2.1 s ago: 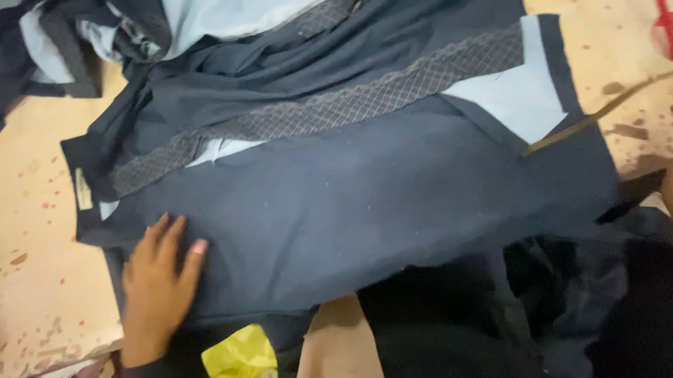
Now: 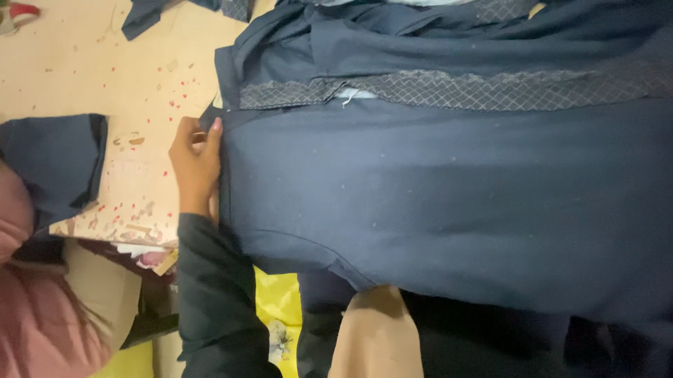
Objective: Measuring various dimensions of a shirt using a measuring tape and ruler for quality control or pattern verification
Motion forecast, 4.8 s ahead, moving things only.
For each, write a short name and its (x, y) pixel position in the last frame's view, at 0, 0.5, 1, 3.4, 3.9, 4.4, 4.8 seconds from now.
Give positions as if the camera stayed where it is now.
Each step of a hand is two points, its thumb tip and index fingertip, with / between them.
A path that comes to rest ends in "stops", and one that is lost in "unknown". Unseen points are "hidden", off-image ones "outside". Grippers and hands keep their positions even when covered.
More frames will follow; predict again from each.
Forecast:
navy shirt with checked trim: (442, 152) (447, 153) (456, 163) (450, 148) stops
multicolored measuring tape: hidden hidden hidden (465, 183) (463, 180) (458, 162) (453, 156)
left hand: (219, 122)/(206, 131) (228, 125)/(207, 123) (357, 187)/(349, 156) (216, 148)/(208, 149) (221, 140)/(212, 145) (214, 147)/(210, 151) (201, 138)/(193, 147)

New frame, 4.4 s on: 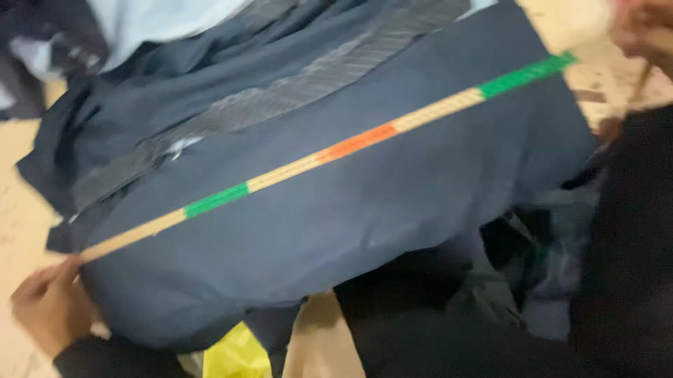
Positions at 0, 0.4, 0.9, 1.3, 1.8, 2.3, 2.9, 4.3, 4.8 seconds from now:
multicolored measuring tape: (318, 159) (316, 153) (316, 151) (316, 150) (318, 149) (316, 148) (314, 147) (317, 136) (324, 133)
left hand: (80, 261)/(77, 267) (70, 253)/(64, 268) (75, 252)/(68, 262) (72, 257)/(65, 264) (77, 258)/(73, 259) (77, 259)/(72, 264) (76, 259)/(76, 262) (79, 254)/(64, 259) (66, 249)/(43, 262)
right hand: (618, 46)/(627, 39) (559, 44)/(561, 43) (555, 43)/(527, 33) (556, 37)/(533, 37) (556, 35)/(531, 11) (551, 33)/(507, 21) (539, 28)/(523, 6) (511, 22)/(491, 22) unknown

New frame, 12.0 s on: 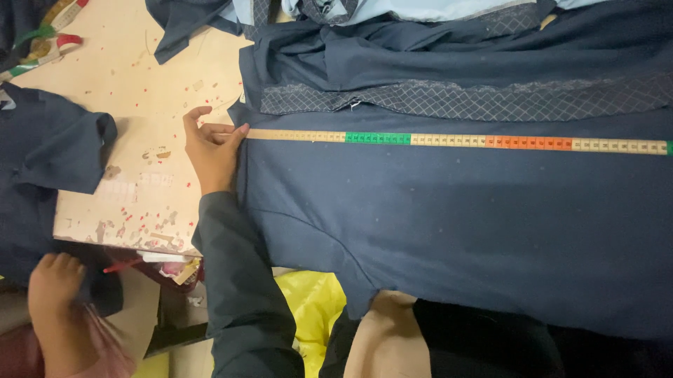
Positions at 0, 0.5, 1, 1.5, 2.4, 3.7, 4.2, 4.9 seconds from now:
navy shirt with checked trim: (463, 163) (463, 163) (463, 163) (463, 163) (463, 163) (461, 159) (431, 90) (456, 104)
multicolored measuring tape: (484, 142) (483, 141) (485, 141) (484, 142) (473, 143) (461, 133) (257, 51) (532, 114)
left hand: (247, 127)/(210, 112) (247, 127)/(208, 113) (248, 126)/(213, 117) (238, 128)/(206, 130) (230, 123)/(228, 134) (307, 167)/(297, 128) (330, 60)/(315, 64) (325, 79)/(308, 70)

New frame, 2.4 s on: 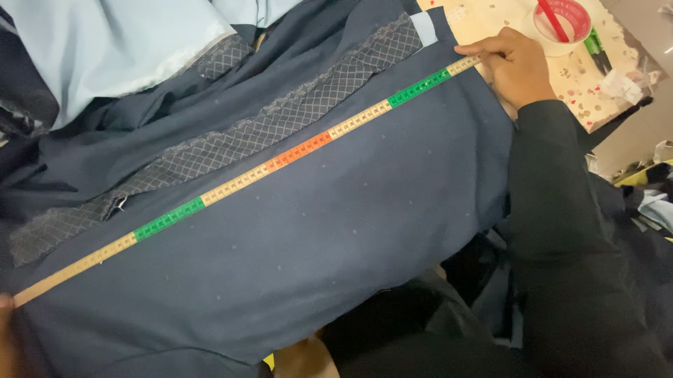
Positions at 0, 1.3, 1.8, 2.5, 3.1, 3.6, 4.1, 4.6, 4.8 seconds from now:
navy shirt with checked trim: (268, 178) (267, 185) (219, 129) (225, 150) (267, 165) (248, 192) stops
multicolored measuring tape: (268, 167) (263, 158) (1, 181) (271, 135) (374, 114) (417, 296) (441, 372) (446, 340) (425, 314)
left hand: (1, 288)/(8, 300) (115, 286)/(77, 255) (69, 167)/(64, 173) (74, 190)/(57, 185) (259, 282)/(239, 245) (417, 273)/(409, 279) outside outside outside
right hand: (491, 52)/(462, 46) (403, 115)/(399, 81) outside (266, 208)/(250, 198) (395, 154)/(376, 137) unknown

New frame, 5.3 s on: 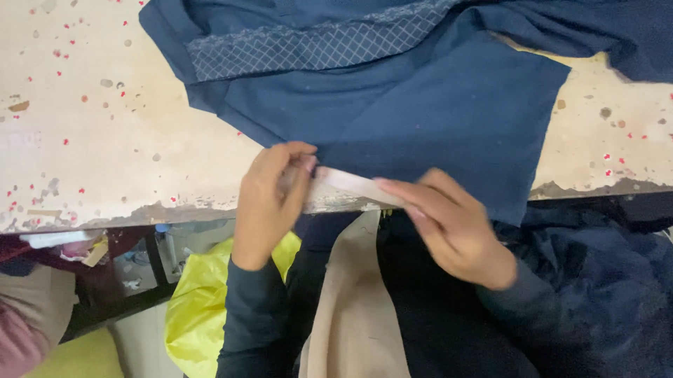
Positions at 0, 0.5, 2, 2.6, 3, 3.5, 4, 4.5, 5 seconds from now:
navy shirt with checked trim: (384, 68) (384, 68) (384, 68) (399, 50) stops
multicolored measuring tape: (357, 186) (345, 179) (452, 200) (467, 138) (480, 153) (477, 159) (467, 162) (456, 164) (466, 167)
left hand: (307, 164)/(313, 153) (320, 167)/(306, 153) (323, 169)/(310, 163) (352, 152)/(355, 153) (358, 150)/(358, 154) (356, 152)/(354, 158) (343, 152)/(328, 128) (349, 160)/(333, 156) (350, 158)/(328, 163)
right hand: (410, 206)/(387, 180) (383, 195)/(362, 184) (540, 220)/(541, 215) (564, 77)/(560, 51) (585, 151)/(568, 139) (573, 165)/(571, 159) (571, 167)/(545, 151) (567, 164)/(549, 149) (568, 174)/(565, 150)

